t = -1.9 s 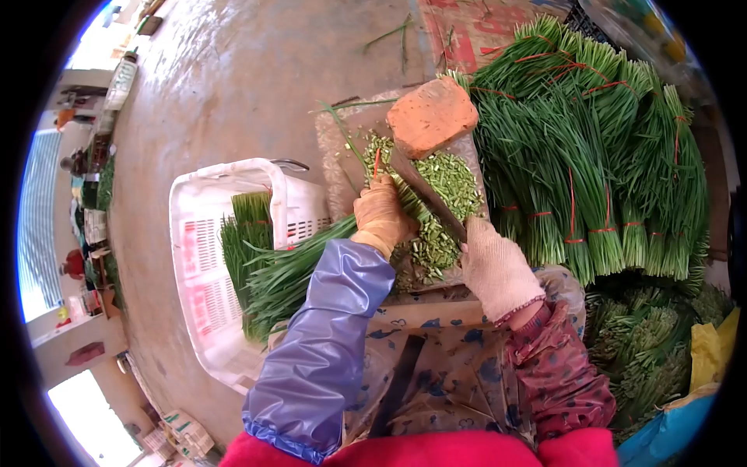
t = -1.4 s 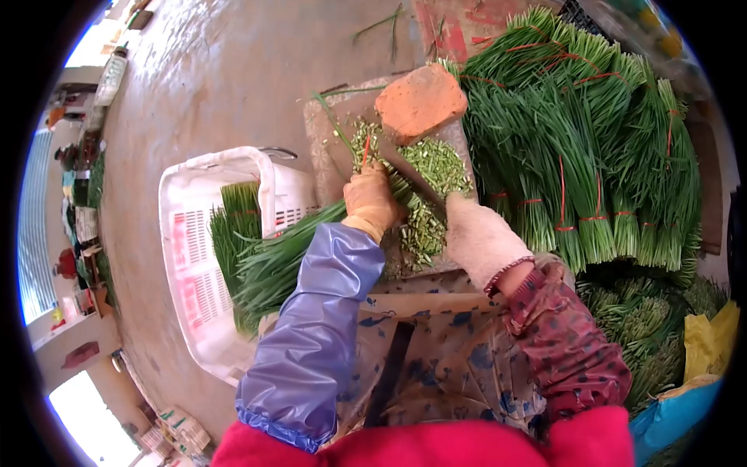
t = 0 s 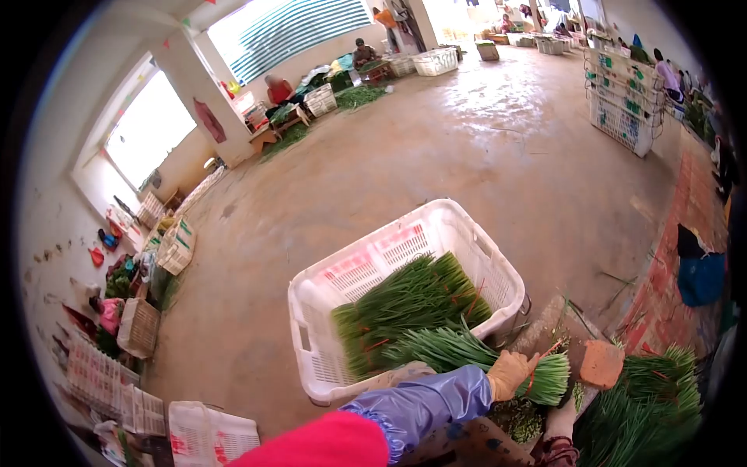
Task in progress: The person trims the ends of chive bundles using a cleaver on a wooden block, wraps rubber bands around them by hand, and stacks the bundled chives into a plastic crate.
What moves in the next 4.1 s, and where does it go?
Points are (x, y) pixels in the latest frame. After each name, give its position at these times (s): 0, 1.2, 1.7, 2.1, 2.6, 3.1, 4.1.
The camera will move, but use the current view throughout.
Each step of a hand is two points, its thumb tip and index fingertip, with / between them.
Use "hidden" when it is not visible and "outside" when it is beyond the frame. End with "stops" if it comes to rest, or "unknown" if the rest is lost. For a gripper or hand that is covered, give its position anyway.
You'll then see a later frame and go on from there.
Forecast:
chive bundle with red tie: (481, 358) (485, 370) (520, 304) (333, 228) (362, 314) (427, 328) hidden
left hand: (510, 385)/(536, 352) (487, 392)/(523, 360) (529, 330)/(520, 264) (343, 239)/(318, 186) (371, 322)/(369, 277) (435, 331)/(437, 304) (463, 325)/(464, 311)
right hand: (556, 401)/(563, 391) (528, 428)/(533, 424) (538, 424)/(546, 423) (524, 431)/(541, 423) (494, 425)/(502, 425) (492, 426)/(501, 423) (501, 424)/(502, 420)

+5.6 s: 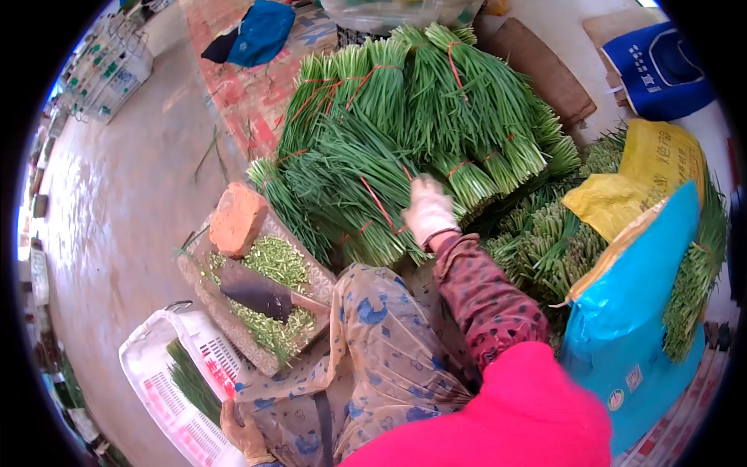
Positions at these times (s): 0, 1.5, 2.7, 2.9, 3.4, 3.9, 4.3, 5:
cleaver with wooden handle: (259, 293) (259, 293) (252, 293) (263, 282) (271, 280) (275, 234) (276, 247) (270, 272)
chive bundle with red tie: (376, 99) (396, 65) (142, 426) (168, 396) (222, 349) (219, 356) (217, 349) (219, 355)
left hand: (244, 409)/(230, 401) (238, 399)/(226, 392) (162, 421)/(94, 408) (184, 368)/(132, 359) (245, 328)/(209, 307) (246, 328)/(211, 307) (268, 310)/(210, 276) (266, 312)/(228, 282)
right hand: (407, 211)/(417, 182) (406, 76)/(418, 58) (271, 347)/(264, 310) (299, 327)/(299, 304) (305, 295)/(301, 287) (310, 290)/(314, 278) (288, 284)/(291, 275) (290, 298)/(296, 292)

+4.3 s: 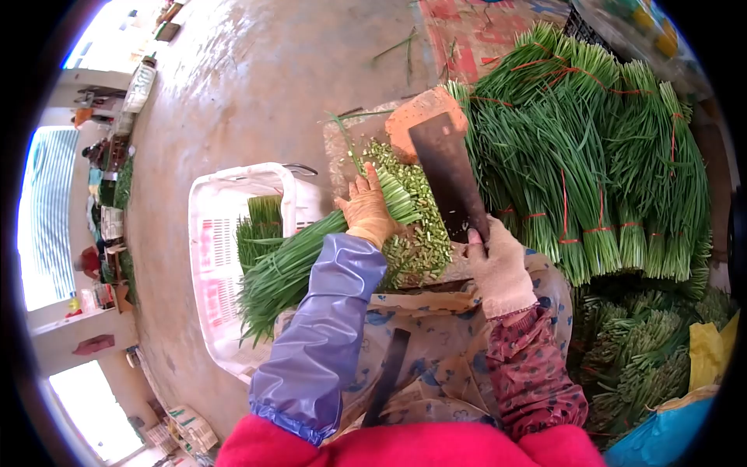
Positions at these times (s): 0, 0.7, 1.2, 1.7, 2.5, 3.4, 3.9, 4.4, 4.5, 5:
cleaver with wooden handle: (449, 177) (426, 195) (420, 203) (396, 177) (420, 205) (412, 227) (407, 240) stops
chive bundle with red tie: (327, 239) (322, 245) (321, 246) (326, 243) (325, 246) (223, 363) (292, 419) (290, 411) (291, 414) (295, 404)
left hand: (407, 233)/(364, 162) (401, 232)/(377, 178) (402, 230)/(380, 184) (400, 223)/(381, 187) (358, 264)/(345, 193) (287, 352)/(223, 303) (324, 407)/(292, 384) (321, 403)/(287, 379) (319, 404)/(280, 382) (330, 401)/(282, 372)
right hand: (473, 229)/(479, 223) (454, 241)/(464, 239) (449, 251)/(457, 246) (421, 224)/(426, 220) (442, 249)/(450, 244) (359, 377)/(347, 374) (352, 403)/(349, 401) (358, 372)/(354, 373) (355, 359)/(349, 358) (351, 260)/(370, 215)

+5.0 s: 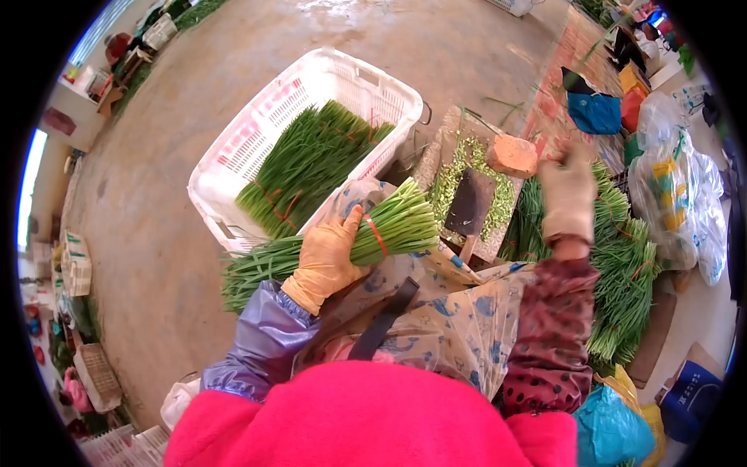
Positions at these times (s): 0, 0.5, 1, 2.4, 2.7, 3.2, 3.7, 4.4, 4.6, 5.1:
chive bundle with red tie: (329, 248) (340, 244) (346, 236) (341, 235) (341, 235) (344, 234) stops
left hand: (369, 263)/(357, 206) (359, 267)/(354, 203) (349, 257)/(340, 194) (345, 256)/(340, 196) (342, 255)/(338, 196) (346, 254)/(343, 196) stops
right hand: (552, 154)/(562, 149) (492, 175)/(487, 180) (425, 261)/(428, 256) (424, 228)/(420, 226) (475, 208)/(471, 210) (431, 242)/(444, 233) (475, 219)/(477, 207) (417, 227)/(425, 209) (417, 229)/(424, 210) (421, 225)/(420, 215)

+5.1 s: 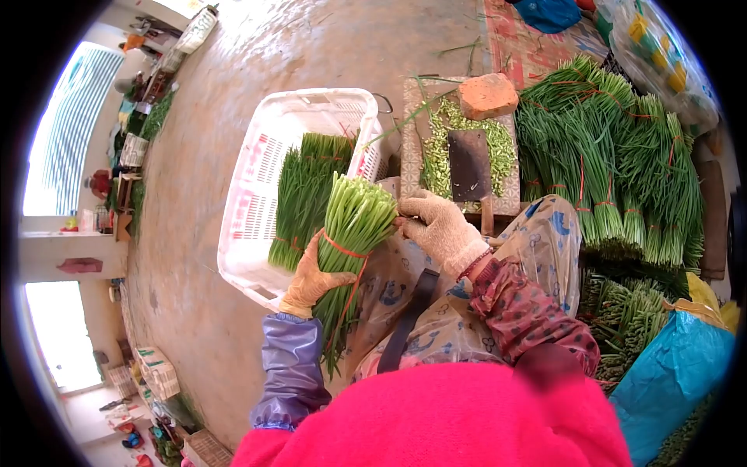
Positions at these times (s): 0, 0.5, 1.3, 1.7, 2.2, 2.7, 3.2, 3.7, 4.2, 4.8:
chive bundle with red tie: (345, 259) (347, 261) (349, 271) (349, 247) (357, 245) (353, 224) (350, 224) (352, 228) (353, 251) (352, 256)
left hand: (356, 281)/(326, 226) (358, 281)/(329, 227) (358, 303)/(314, 249) (357, 271)/(309, 226) (373, 267)/(336, 224) (371, 253)/(327, 200) (371, 252)/(336, 200) (376, 251)/(340, 203) (381, 276)/(346, 231) (384, 275)/(353, 233)
right hand: (400, 224)/(397, 214) (403, 208)/(405, 202) (430, 206)/(426, 217) (460, 197)/(455, 205) (441, 247)/(445, 237) (429, 228)/(432, 207) (431, 221)/(431, 204) (435, 236)/(436, 223) (464, 207)/(465, 198) (439, 246)/(437, 242)

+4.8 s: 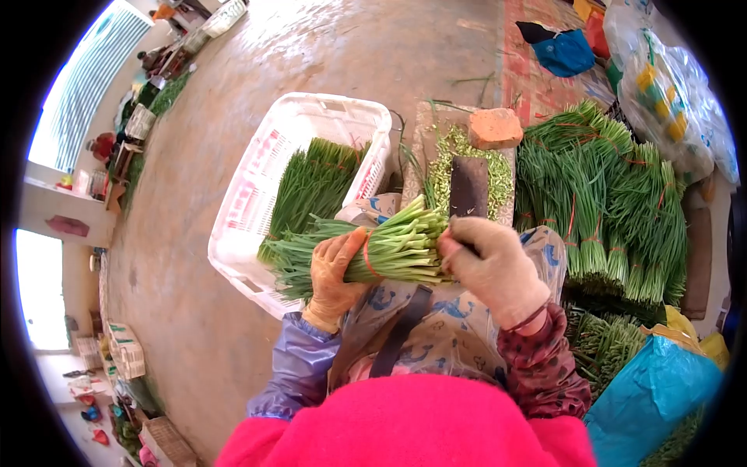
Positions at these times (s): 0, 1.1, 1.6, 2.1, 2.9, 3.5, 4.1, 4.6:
chive bundle with red tie: (356, 253) (411, 186) (341, 183) (408, 206) (389, 209) (385, 203) (391, 209) (396, 206)
left hand: (383, 277)/(362, 230) (354, 206)/(344, 165) (340, 212)/(334, 140) (369, 246)/(338, 176) (349, 210)/(351, 196) (350, 220)/(350, 206) (361, 227)/(358, 210) (363, 228)/(362, 210)
right hand: (446, 247)/(444, 245) (449, 246)/(422, 226) (391, 280)/(370, 242) (426, 267)/(423, 243) (426, 278)/(426, 258) (526, 190)/(532, 187) (426, 228)/(429, 209) (419, 224)/(428, 223)

